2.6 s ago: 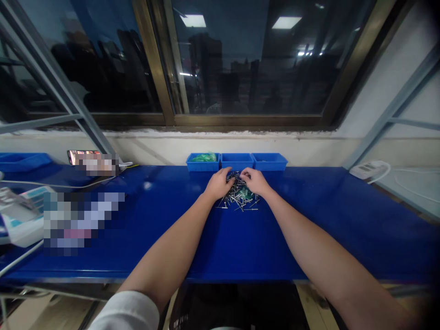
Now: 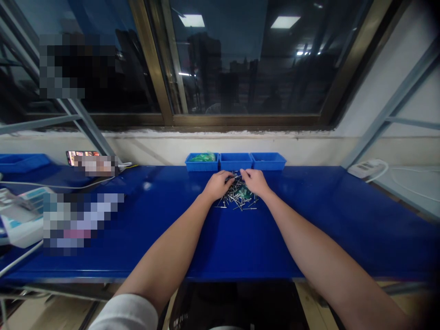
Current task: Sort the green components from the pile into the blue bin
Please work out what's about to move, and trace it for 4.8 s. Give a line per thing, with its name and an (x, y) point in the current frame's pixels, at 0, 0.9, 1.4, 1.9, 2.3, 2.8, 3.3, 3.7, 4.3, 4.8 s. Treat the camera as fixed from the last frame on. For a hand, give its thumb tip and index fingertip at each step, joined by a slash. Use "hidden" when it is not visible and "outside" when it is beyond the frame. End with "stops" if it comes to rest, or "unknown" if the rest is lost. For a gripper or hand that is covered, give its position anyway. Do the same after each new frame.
small metal screw: (239, 174) (243, 167) (255, 158) hidden hidden hidden hidden hidden hidden hidden
left hand: (233, 179)/(234, 177) (231, 176)/(231, 172) (230, 178)/(229, 174) (230, 179)/(229, 175) (231, 180)/(230, 176) (231, 180)/(230, 176) (232, 182)/(231, 178) (233, 180)/(232, 175) (233, 178)/(234, 181) (232, 176)/(230, 167)
right hand: (241, 170)/(244, 181) (247, 169)/(247, 167) (253, 170)/(257, 158) (254, 172)/(260, 158) (255, 174)/(261, 161) (249, 173)/(251, 169) (239, 182)/(241, 184) (242, 174)/(243, 181) (241, 175)/(239, 175) (245, 171)/(245, 168)

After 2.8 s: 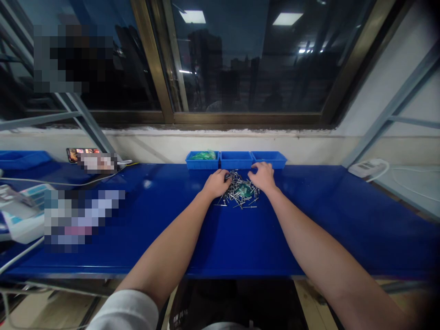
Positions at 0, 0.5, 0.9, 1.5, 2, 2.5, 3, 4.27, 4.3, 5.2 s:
small metal screw: hidden hidden (240, 173) (238, 172) (243, 167) (265, 153) hidden hidden hidden hidden
left hand: (231, 179)/(230, 175) (232, 180)/(231, 177) (233, 178)/(232, 173) (234, 176)/(234, 179) (233, 175)/(230, 165) (233, 179)/(230, 172) (233, 180)/(231, 172) (233, 182)/(234, 182) stops
right hand: (249, 172)/(251, 167) (239, 180)/(241, 182) (242, 172)/(243, 179) (241, 173)/(239, 174) (246, 170)/(245, 166) (258, 170)/(264, 156) (255, 172)/(261, 156) (239, 183)/(237, 180) (239, 183)/(237, 181) (241, 175)/(240, 173)

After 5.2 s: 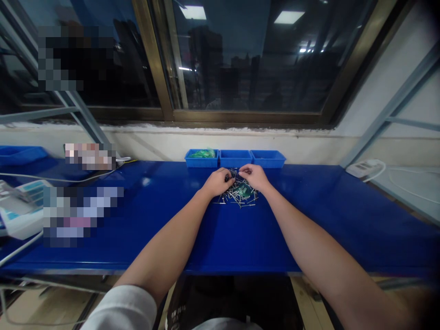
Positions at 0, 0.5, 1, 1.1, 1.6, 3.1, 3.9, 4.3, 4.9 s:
small metal screw: (237, 172) (235, 170) (234, 172) (234, 172) (254, 159) hidden hidden hidden hidden
left hand: (234, 180)/(232, 179) (237, 178)/(237, 180) (233, 174)/(232, 176) (232, 174)/(232, 176) (231, 173)/(230, 169) (233, 177)/(232, 174) (235, 176)/(235, 179) (234, 177)/(235, 177) (232, 175)/(231, 169)
right hand: (240, 173)/(239, 172) (237, 167)/(241, 166) (236, 174)/(235, 173) (236, 175)/(235, 173) (253, 167)/(253, 158) (239, 176)/(240, 179) (237, 170)/(238, 175) (236, 174)/(236, 175) (252, 170)/(257, 155)

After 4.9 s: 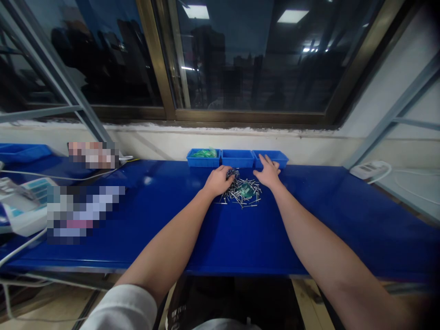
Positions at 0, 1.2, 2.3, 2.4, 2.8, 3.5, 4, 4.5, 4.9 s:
small metal screw: hidden (241, 172) (237, 172) (237, 172) (247, 161) hidden hidden hidden hidden
left hand: (234, 175)/(233, 169) (236, 177)/(236, 172) (236, 176)/(235, 176) (236, 175)/(235, 176) (232, 170)/(229, 165) (240, 181)/(235, 171) (242, 187)/(239, 175) (242, 187)/(240, 177) (237, 176)/(239, 172)
right hand: (254, 170)/(259, 155) (242, 172)/(242, 173) (238, 174)/(238, 176) (238, 173)/(239, 175) (246, 167)/(246, 161) (244, 173)/(245, 163) (238, 178)/(239, 179) (240, 177)/(240, 179) (238, 173)/(237, 175)

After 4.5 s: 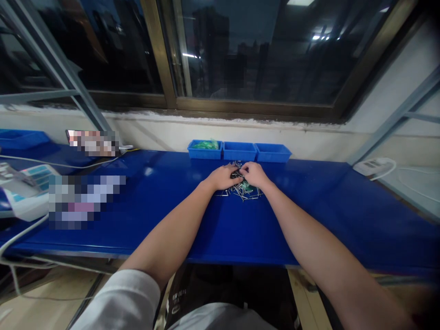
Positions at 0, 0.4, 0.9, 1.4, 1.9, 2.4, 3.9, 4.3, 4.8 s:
small metal screw: (240, 170) (238, 163) (240, 164) (261, 153) hidden hidden hidden hidden hidden
left hand: (243, 180)/(241, 170) (239, 169)/(240, 165) (238, 167)/(238, 167) (235, 167)/(234, 160) (237, 170)/(234, 163) (239, 174)/(235, 167) (234, 168)/(233, 162) (235, 168)/(233, 163) (237, 170)/(235, 164)
right hand: (241, 170)/(241, 172) (239, 166)/(239, 168) (242, 162)/(242, 165) (260, 158)/(261, 151) (252, 166)/(252, 163) (248, 171)/(249, 174) (246, 164)/(250, 149) (242, 166)/(251, 150) (241, 169)/(244, 165)

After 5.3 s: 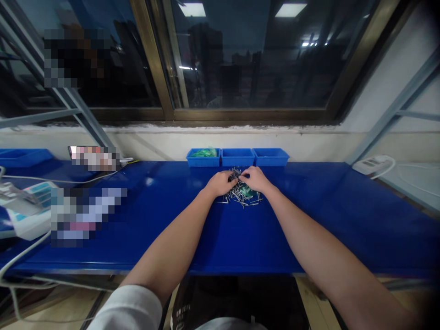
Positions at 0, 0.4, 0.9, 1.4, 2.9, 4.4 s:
right hand: (239, 177)/(240, 178) (241, 177)/(240, 178) (240, 179)/(239, 180) (239, 171)/(240, 178) (254, 169)/(259, 155) (239, 178)/(239, 170)

